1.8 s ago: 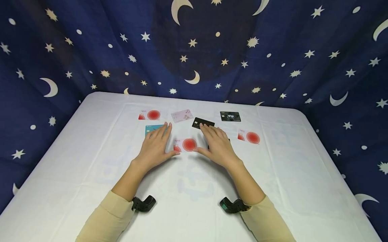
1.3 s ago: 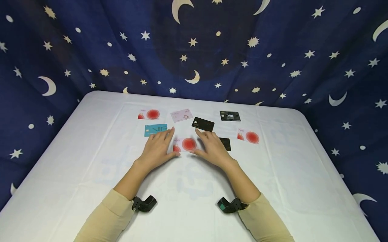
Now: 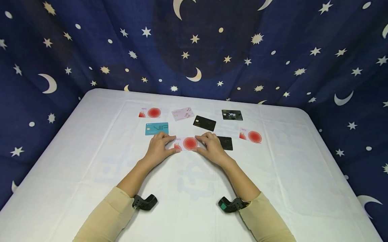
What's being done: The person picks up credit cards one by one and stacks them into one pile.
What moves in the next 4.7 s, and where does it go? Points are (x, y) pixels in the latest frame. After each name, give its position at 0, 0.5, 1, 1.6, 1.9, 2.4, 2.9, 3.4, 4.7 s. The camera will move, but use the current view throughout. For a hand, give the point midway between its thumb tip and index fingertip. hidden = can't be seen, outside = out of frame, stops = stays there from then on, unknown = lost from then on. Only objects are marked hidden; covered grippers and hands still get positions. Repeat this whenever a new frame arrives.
white card with red circle: (186, 143) (187, 143) (187, 143) (189, 146) (190, 150) (195, 155) (201, 160) (207, 164) (206, 166)
left hand: (183, 144) (183, 144) (184, 143) (186, 148) (188, 151) (191, 157) (198, 161) (204, 165) (203, 165)
right hand: (201, 144) (201, 143) (201, 143) (203, 148) (205, 153) (210, 159) (217, 163) (223, 169) (223, 171)

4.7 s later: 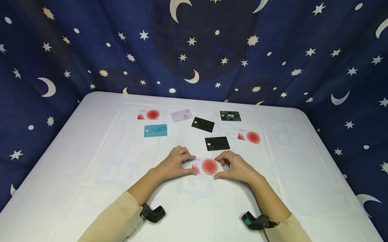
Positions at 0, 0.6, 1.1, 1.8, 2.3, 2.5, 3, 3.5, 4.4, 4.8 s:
left hand: (202, 166) (202, 165) (202, 153) (213, 144) (213, 145) (212, 145) (212, 144) (211, 144) (211, 145) (210, 149)
right hand: (222, 171) (222, 163) (224, 155) (228, 144) (230, 144) (229, 144) (228, 145) (228, 146) (227, 148) (226, 151)

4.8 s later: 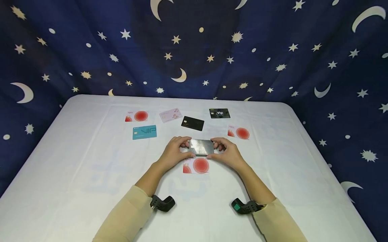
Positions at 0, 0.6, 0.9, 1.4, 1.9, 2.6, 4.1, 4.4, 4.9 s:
black VIP card: (202, 147) (199, 155) (200, 159) (196, 162) stops
left hand: (200, 147) (197, 157) (196, 160) (193, 164) (192, 167) (192, 167) (195, 156) (204, 149) (214, 140)
right hand: (216, 149) (214, 158) (214, 162) (212, 165) (210, 168) (211, 169) (217, 158) (223, 151) (237, 139)

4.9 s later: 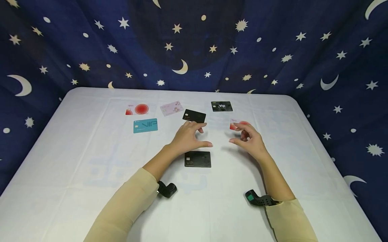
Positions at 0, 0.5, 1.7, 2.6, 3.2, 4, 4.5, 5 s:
left hand: (216, 135) (225, 131) (240, 126) (239, 126) (237, 126) stops
right hand: (240, 133) (254, 126) (255, 129) (254, 130) stops

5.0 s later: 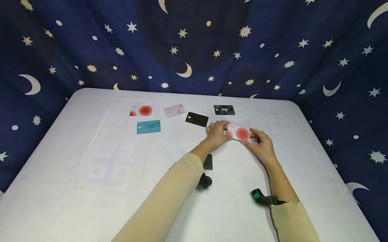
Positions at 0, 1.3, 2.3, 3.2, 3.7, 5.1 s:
white card with red circle: (238, 133) (234, 134) (218, 139) (202, 148) (200, 153) (199, 160)
left hand: (237, 130) (233, 132) (216, 138) (200, 149) (197, 154) (196, 162)
right hand: (254, 135) (248, 137) (234, 143) (219, 152) (216, 157) (216, 165)

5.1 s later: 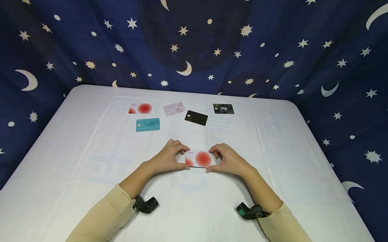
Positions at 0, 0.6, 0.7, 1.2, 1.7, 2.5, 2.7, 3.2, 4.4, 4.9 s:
left hand: (195, 160) (195, 161) (195, 161) (194, 159) (191, 148) (172, 130) (164, 126) (145, 119) (143, 125) (142, 126)
right hand: (215, 163) (215, 164) (215, 164) (215, 163) (212, 154) (191, 134) (186, 126) (172, 118) (162, 125) (162, 125)

